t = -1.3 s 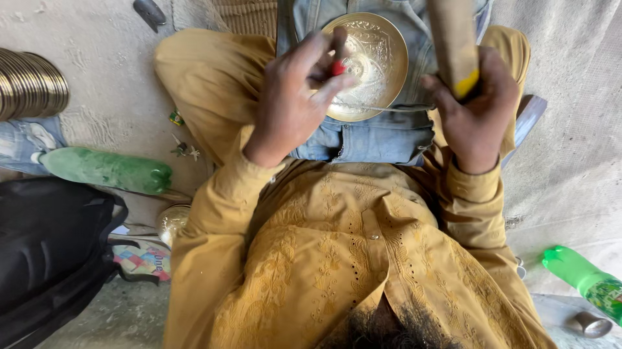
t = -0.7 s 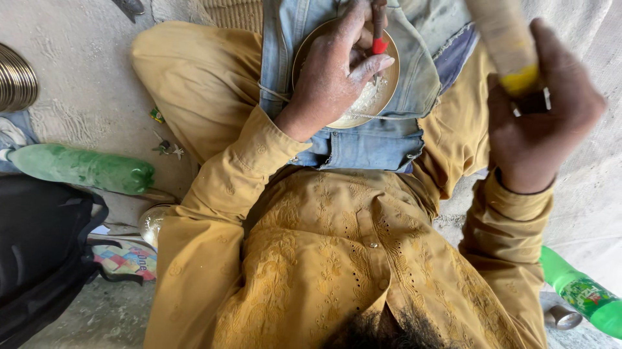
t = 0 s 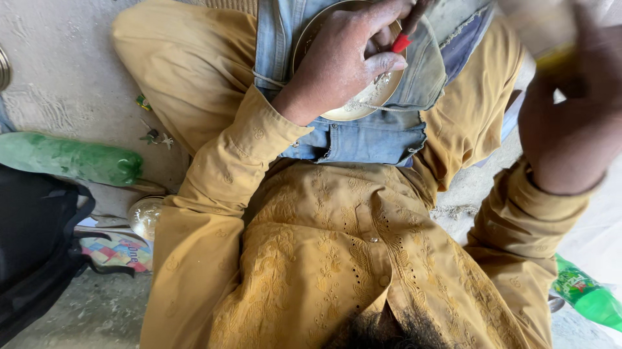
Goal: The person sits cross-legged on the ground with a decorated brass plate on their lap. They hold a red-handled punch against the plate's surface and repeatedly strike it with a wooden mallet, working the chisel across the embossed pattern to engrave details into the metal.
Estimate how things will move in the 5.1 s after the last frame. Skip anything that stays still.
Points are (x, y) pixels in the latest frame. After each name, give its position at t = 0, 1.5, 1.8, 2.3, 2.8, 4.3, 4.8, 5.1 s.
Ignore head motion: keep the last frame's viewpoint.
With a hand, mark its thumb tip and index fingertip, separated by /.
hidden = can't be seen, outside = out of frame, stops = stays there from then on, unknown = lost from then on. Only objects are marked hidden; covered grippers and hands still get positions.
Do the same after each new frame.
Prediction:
red-banded metal punch: (401, 43) (362, 53) (350, 89) (400, 40) (402, 42) (414, 62) (414, 76) (413, 83)
wooden mallet stick with yellow band: (552, 44) (439, 64) (408, 40) (479, 33) (510, 54) (551, 77) (508, 107) (541, 103)
left hand: (407, 66)/(417, 6) (365, 61)/(366, 36) (345, 95)/(355, 79) (406, 63)/outside (410, 60)/(418, 15) (408, 80)/(425, 48) (412, 95)/(407, 73) (410, 101)/(406, 79)
right hand: (559, 85)/(552, 24) (404, 90)/(426, 72) (395, 65)/(416, 42) (448, 62)/(482, 26) (525, 70)/(534, 30) (518, 100)/(543, 57) (504, 122)/(524, 91) (490, 121)/(512, 101)

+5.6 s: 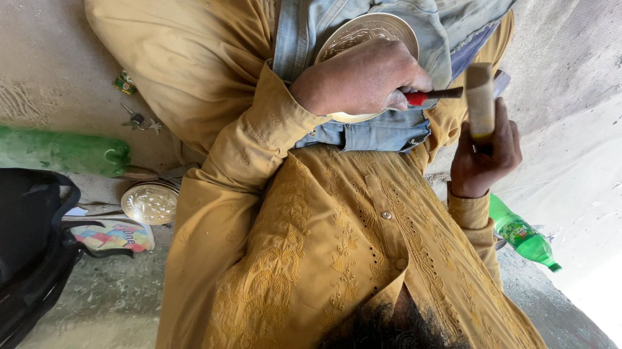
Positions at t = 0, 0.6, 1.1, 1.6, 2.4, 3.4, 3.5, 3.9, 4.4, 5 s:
red-banded metal punch: (417, 98) (400, 72) (407, 71) (407, 81) (408, 88) (402, 102) (399, 103) (396, 103) (392, 103) (388, 103)
wooden mallet stick with yellow band: (481, 116) (498, 90) (509, 80) (521, 86) (508, 98) (496, 114) (462, 117) (467, 121) (490, 122) (462, 121)
left hand: (407, 113)/(416, 97) (401, 81)/(426, 36) (406, 85)/(431, 36) (406, 98)/(432, 58) (399, 102)/(398, 86) (390, 120)/(402, 101) (389, 121)/(403, 103) (385, 120)/(402, 101) (377, 117)/(393, 100) (373, 120)/(391, 104)
right hand: (465, 125)/(494, 105) (461, 117)/(498, 90) (514, 79)/(534, 57) (487, 107)/(516, 81) (472, 115)/(497, 98) (457, 121)/(481, 117) (441, 132)/(467, 116) (439, 125)/(469, 112) (453, 130)/(479, 117) (441, 125)/(453, 124)

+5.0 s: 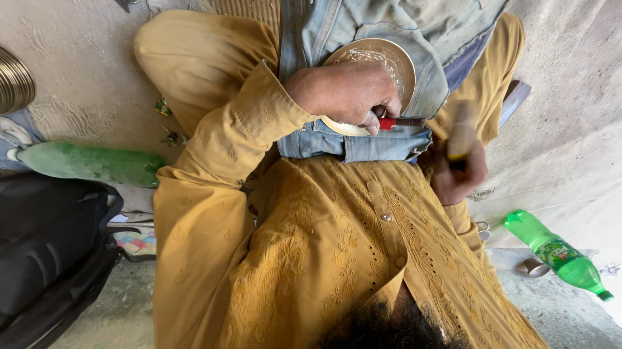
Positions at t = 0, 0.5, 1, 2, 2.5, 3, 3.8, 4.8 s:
red-banded metal punch: (388, 123) (385, 123) (381, 117) (338, 60) (361, 48) (381, 49) (392, 52) (399, 61)
wooden mallet stick with yellow band: (461, 139) (478, 138) (437, 133) (470, 36) (447, 37) (467, 48) (497, 36) (543, 34)
left hand: (375, 138)/(390, 124) (370, 135)/(383, 120) (369, 131)/(388, 113) (351, 66)/(341, 47) (372, 63)/(365, 38) (394, 62)/(384, 7) (395, 66)/(400, 23) (402, 73)/(407, 39)
right hand: (441, 143)/(452, 142) (452, 140)/(472, 132) (434, 141)/(452, 132) (433, 55)/(465, 57) (418, 55)/(442, 36) (459, 70)/(493, 24) (534, 37)/(528, 19) (527, 55)/(569, 3)

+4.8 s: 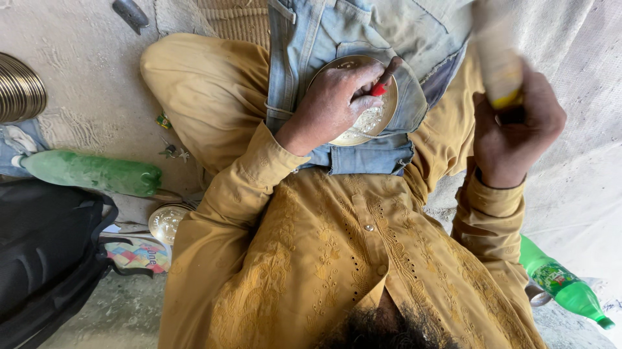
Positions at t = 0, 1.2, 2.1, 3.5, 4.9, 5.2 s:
red-banded metal punch: (379, 89) (382, 97) (383, 103) (387, 111) (346, 82) (348, 87)
wooden mallet stick with yellow band: (500, 70) (501, 77) (456, 101) (452, 111) (471, 102) (434, 79)
left hand: (382, 101)/(385, 70) (384, 111)/(377, 97) (384, 115)/(377, 102) (383, 123)/(382, 113) (353, 95)/(347, 58) (353, 97)/(352, 64)
right hand: (489, 87)/(517, 44) (465, 104)/(481, 83) (463, 114)/(472, 89) (449, 126)/(467, 102) (413, 122)/(440, 105) (470, 70)/(453, 51)

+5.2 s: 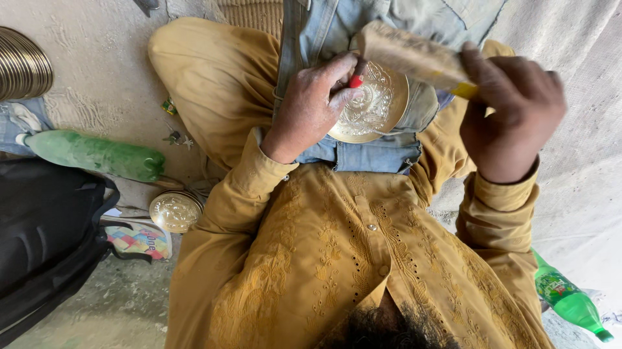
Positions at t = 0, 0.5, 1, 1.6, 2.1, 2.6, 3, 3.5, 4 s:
red-banded metal punch: (356, 80) (349, 81) (347, 82) (344, 85) (342, 86) (318, 78) (341, 80) (347, 82) (351, 81)
wooden mallet stick with yellow band: (445, 76) (464, 45) (439, 67) (430, 60) (424, 28) (471, 77) (469, 93) (451, 71) (447, 72)
left hand: (360, 90)/(362, 56) (358, 90)/(347, 74) (359, 92)/(349, 75) (356, 93)/(345, 81) (354, 98)/(343, 84) (318, 84)/(315, 62) (349, 83)/(348, 62) (352, 94)/(350, 57) (356, 90)/(352, 54)
right hand: (484, 69)/(468, 47) (507, 68)/(482, 24) (471, 53)/(454, 39) (469, 41)/(439, 37) (492, 39)/(440, 9) (437, 100)/(460, 76) (440, 111)/(469, 83) (445, 82)/(477, 45) (475, 68)/(460, 52)

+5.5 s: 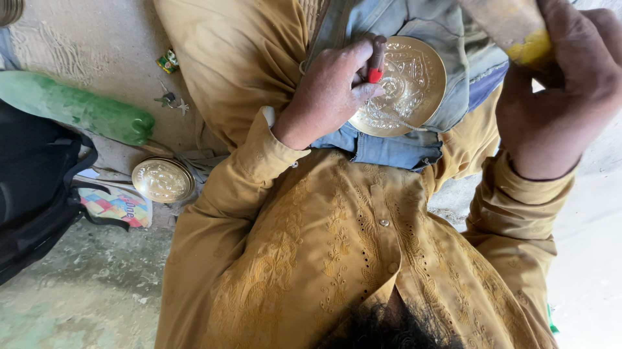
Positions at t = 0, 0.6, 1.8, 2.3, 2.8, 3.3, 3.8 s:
red-banded metal punch: (374, 74) (372, 76) (375, 56) (410, 68) (411, 69) (407, 65) (405, 60)
wooden mallet stick with yellow band: (520, 34) (508, 34) (505, 79) (468, 112) (486, 109) (471, 101) (504, 99)
left hand: (385, 88)/(372, 71) (384, 93)/(366, 76) (388, 69)/(379, 51) (403, 79)/(433, 52) (406, 76)/(428, 53) (403, 78)/(427, 49) (406, 72)/(427, 41)
right hand: (537, 54)/(528, 2) (517, 53)/(480, 31) (466, 96)/(490, 68) (443, 138)/(485, 121) (470, 126)/(504, 109) (481, 122)/(499, 95) (490, 112)/(512, 84)

